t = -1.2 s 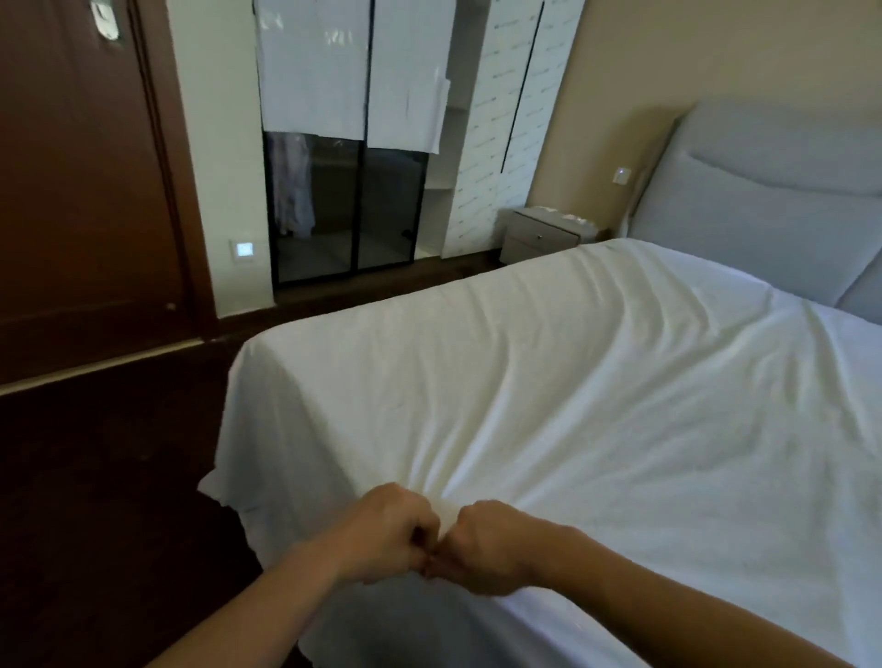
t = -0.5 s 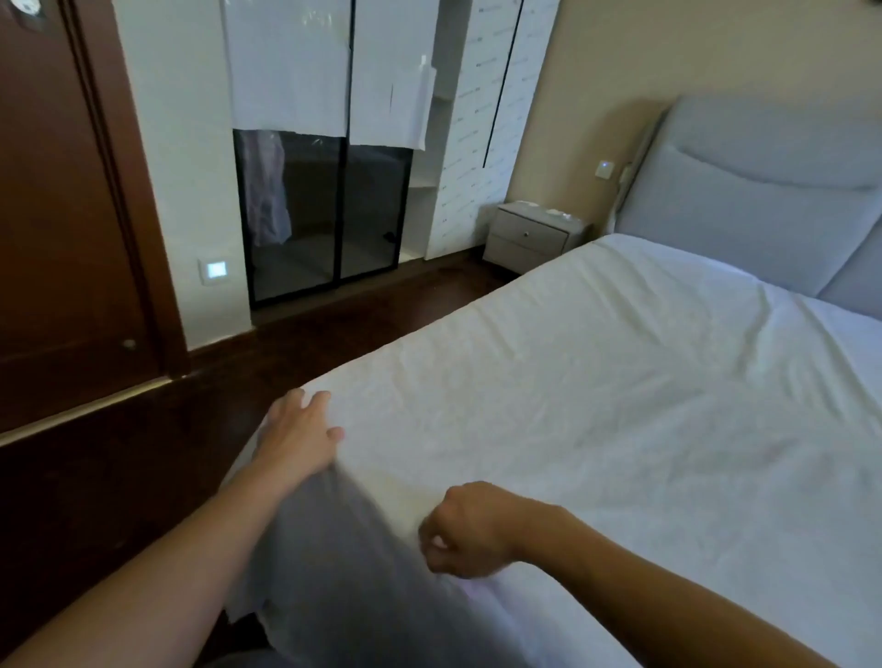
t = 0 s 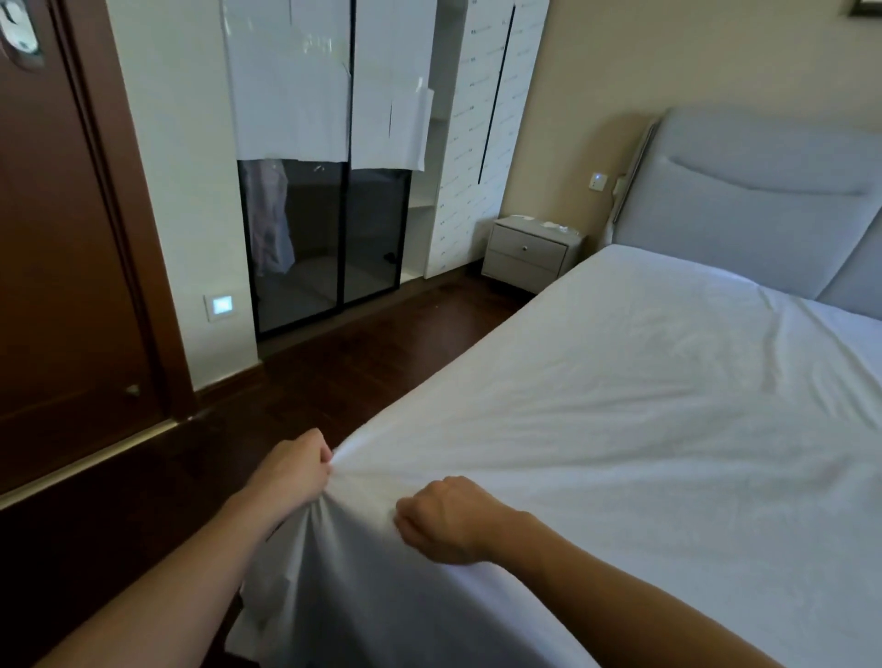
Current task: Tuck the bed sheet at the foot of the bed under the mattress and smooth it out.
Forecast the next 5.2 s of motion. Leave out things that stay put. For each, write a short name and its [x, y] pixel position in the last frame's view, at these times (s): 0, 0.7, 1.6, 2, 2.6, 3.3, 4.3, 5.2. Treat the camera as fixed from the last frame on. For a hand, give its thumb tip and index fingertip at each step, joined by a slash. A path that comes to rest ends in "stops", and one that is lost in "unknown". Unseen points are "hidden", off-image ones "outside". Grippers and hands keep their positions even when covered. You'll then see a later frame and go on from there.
white bed sheet: [661, 413] [629, 386] [762, 392] [762, 392] [741, 429] [692, 427] [724, 411] [770, 402]
left hand: [327, 462]/[329, 457] [422, 419]/[421, 391] [415, 248]/[425, 262] [412, 239]/[414, 250] [466, 346]/[465, 362] [477, 337]/[483, 354] [492, 308]/[524, 317] [590, 291]/[606, 302]
right hand: [392, 509]/[423, 521] [409, 459]/[423, 474] [418, 304]/[421, 327] [406, 332]/[405, 353] [411, 391]/[420, 426] [416, 384]/[427, 393] [514, 320]/[550, 329] [575, 291]/[580, 294]

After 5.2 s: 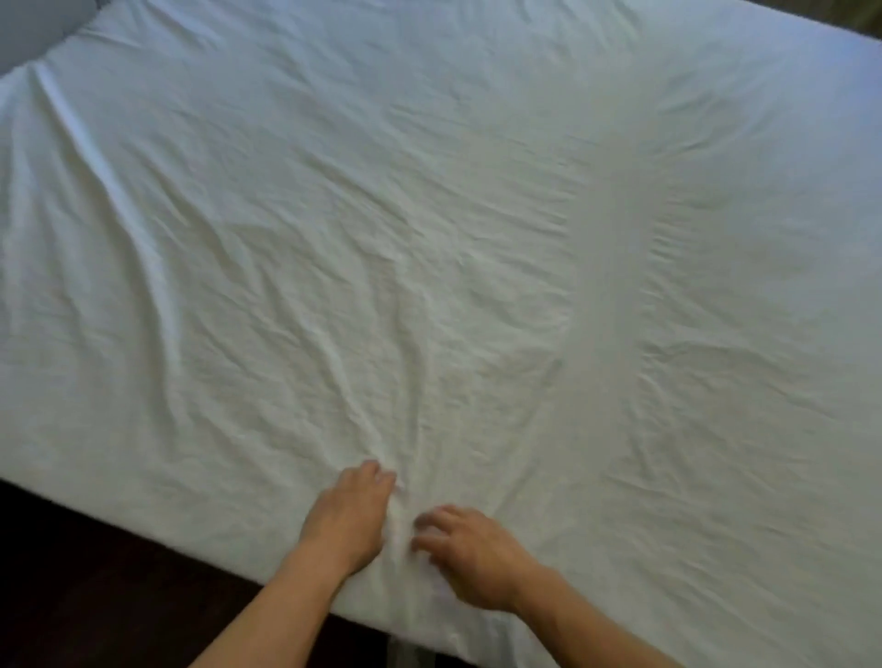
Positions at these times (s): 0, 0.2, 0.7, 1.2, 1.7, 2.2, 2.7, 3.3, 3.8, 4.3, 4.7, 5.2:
white bed sheet: [482, 248] [470, 261] [436, 237] [341, 212] [261, 185] [260, 181] [237, 195] [234, 203] [246, 202] [243, 180] [247, 189] [262, 224]
left hand: [380, 507]/[395, 464] [340, 489]/[339, 431] [246, 445]/[248, 392] [88, 465]/[93, 423] outside outside outside outside outside outside outside outside
right hand: [430, 555]/[407, 534] [422, 485]/[418, 407] [315, 480]/[303, 413] [80, 499]/[85, 432] outside outside outside outside outside outside outside outside

